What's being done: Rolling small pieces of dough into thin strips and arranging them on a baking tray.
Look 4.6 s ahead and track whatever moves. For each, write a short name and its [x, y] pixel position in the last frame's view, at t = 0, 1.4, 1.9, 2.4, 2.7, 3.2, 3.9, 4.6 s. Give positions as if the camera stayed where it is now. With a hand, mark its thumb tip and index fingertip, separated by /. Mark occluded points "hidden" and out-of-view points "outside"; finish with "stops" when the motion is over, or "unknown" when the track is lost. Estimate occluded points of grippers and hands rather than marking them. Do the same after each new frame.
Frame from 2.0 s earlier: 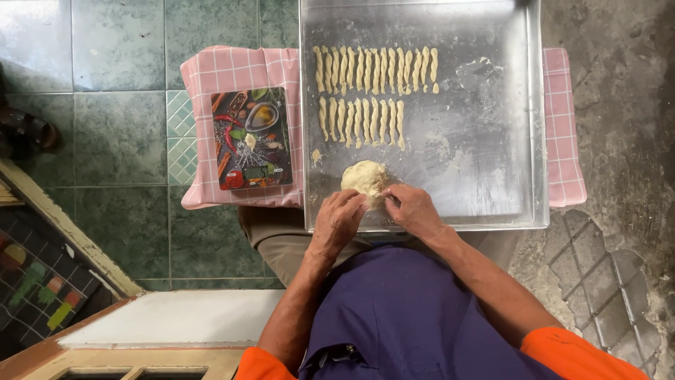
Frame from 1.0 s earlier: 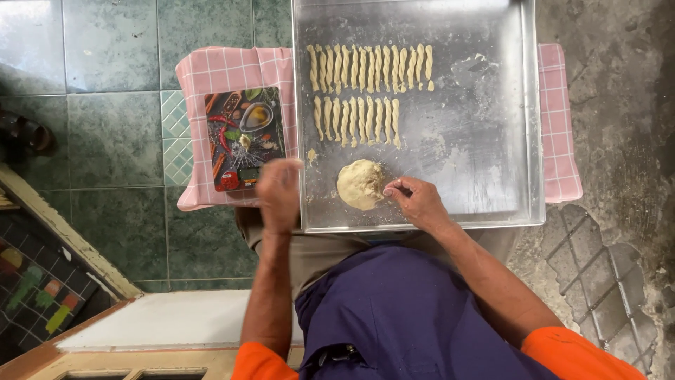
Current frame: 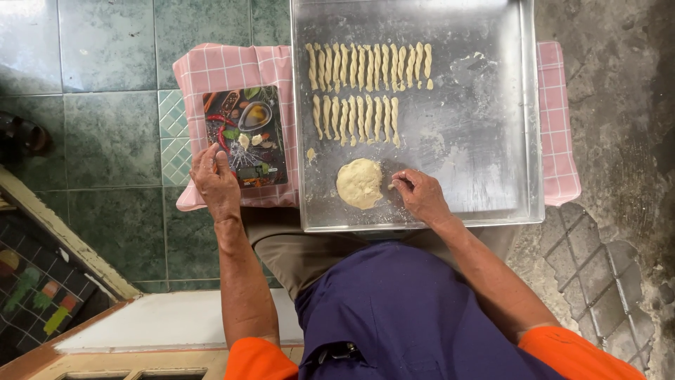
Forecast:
small dough piece: [244, 140] [240, 130] [240, 126] [234, 122] stops
left hand: [221, 154]/[218, 147] [241, 125]/[235, 115] [238, 127]/[234, 120] [212, 129]/[213, 120] [218, 129]/[217, 120] [221, 130]/[215, 120] [231, 136]/[229, 127] [362, 194]/[365, 190]
right hand: [394, 180]/[395, 181] [394, 180]/[395, 180] [393, 180]/[394, 180] [393, 181]/[394, 180] [393, 180]/[394, 181] [393, 181]/[394, 181] [388, 189]/[390, 181] [373, 185]/[373, 182]

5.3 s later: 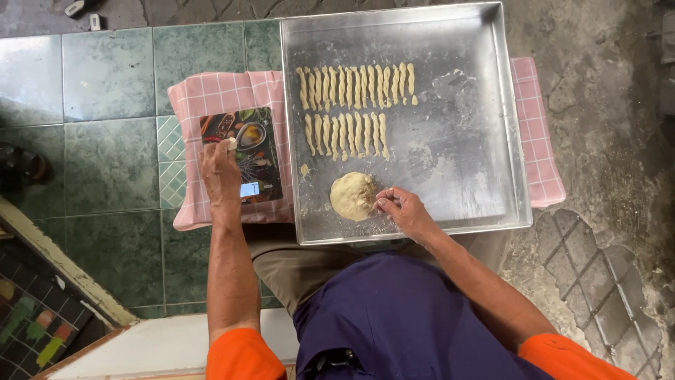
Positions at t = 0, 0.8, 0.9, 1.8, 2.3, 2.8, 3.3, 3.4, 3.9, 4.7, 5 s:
small dough piece: [231, 144] [227, 154] [226, 154] [239, 159] [239, 159] [237, 158] [368, 200] [370, 203] [373, 211] [371, 214] [371, 208]
left hand: [232, 152]/[228, 143] [224, 151]/[223, 149] [221, 151]/[222, 150] [187, 165]/[191, 149] [204, 158]/[208, 144] [245, 157]/[236, 154] [374, 203]/[372, 196] [372, 204]/[374, 198] [382, 213]/[378, 205] [362, 199]/[374, 204] [374, 207]/[373, 207]
right hand: [379, 199]/[377, 201] [377, 201]/[375, 201] [377, 201]/[375, 201] [377, 202]/[376, 200] [378, 202]/[376, 201] [378, 202]/[376, 201] [376, 203]/[374, 194] [374, 209]/[373, 198] [375, 205]/[376, 204] [371, 217]/[370, 200] [379, 200]/[378, 196]

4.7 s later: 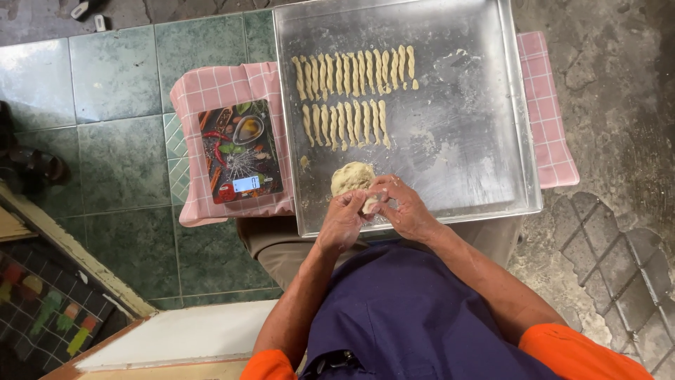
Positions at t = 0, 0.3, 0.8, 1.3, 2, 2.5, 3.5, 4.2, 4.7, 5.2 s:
small dough piece: [370, 205] [370, 198] [370, 202] [380, 205] [358, 197] [377, 194] [374, 199] [379, 192] [383, 198] [375, 188]
left hand: [361, 190]/[374, 194] [372, 198]/[372, 197] [368, 194]/[372, 195] [378, 203]/[371, 223] [352, 193]/[356, 198] [374, 195]/[376, 216] [365, 192]/[366, 207] [373, 191]/[378, 184] [368, 186]/[393, 198] [372, 189]/[367, 191]
right hand: [370, 207]/[368, 190] [377, 190]/[377, 186] [374, 200]/[370, 194] [381, 199]/[380, 202] [362, 196]/[362, 195] [377, 186]/[381, 190] [373, 213]/[372, 194] [382, 191]/[371, 185] [389, 196]/[380, 192] [377, 198]/[371, 186]

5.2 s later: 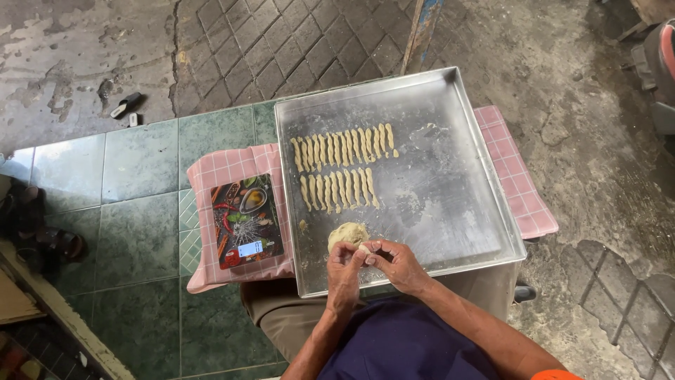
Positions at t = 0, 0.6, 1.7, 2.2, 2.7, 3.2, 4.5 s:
small dough piece: [365, 249] [373, 257] [370, 248] [403, 220] hidden hidden hidden
left hand: [362, 250]/[357, 252] [364, 246]/[374, 264] [372, 251]/[370, 243] [384, 270]/[383, 258] [378, 266]/[372, 241] [371, 262]/[366, 232] [373, 263]/[363, 231]
right hand: [366, 258]/[361, 247] [371, 257]/[373, 248] [367, 257]/[368, 251] [403, 215]/[404, 216] [377, 212]/[389, 190] [376, 170]/[385, 144] [376, 223]/[382, 187]

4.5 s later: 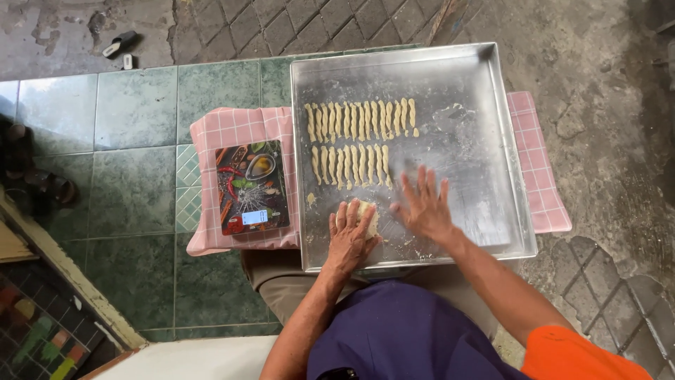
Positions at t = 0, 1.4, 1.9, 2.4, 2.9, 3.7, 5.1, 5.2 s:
left hand: [379, 242]/[373, 210] [379, 241]/[373, 208] [379, 241]/[373, 208] [382, 231]/[372, 207] [401, 267]/[395, 239] [395, 269]/[384, 267] stops
right hand: [389, 204]/[400, 167] [387, 220]/[398, 190] [405, 156]/[417, 131] [387, 215]/[393, 188] [394, 185]/[400, 153] [384, 194]/[393, 159] [392, 186]/[394, 175] [393, 183]/[393, 176]

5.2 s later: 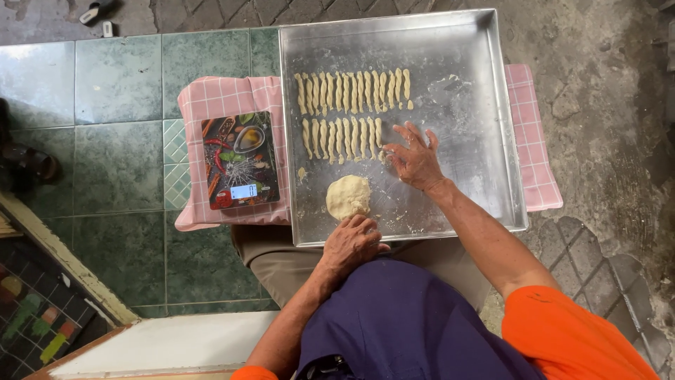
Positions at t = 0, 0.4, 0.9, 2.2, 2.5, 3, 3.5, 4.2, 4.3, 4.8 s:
small dough piece: hidden [403, 179] [404, 179] hidden [406, 184] [419, 185] hidden hidden hidden hidden
right hand: [387, 157]/[387, 149] [383, 154]/[387, 153] [382, 147]/[385, 145] [385, 142]/[394, 113] [411, 164]/[411, 138] [433, 183]/[432, 186] [400, 140]/[411, 113] [397, 167]/[407, 136] [401, 142]/[416, 114] [389, 193]/[403, 163]

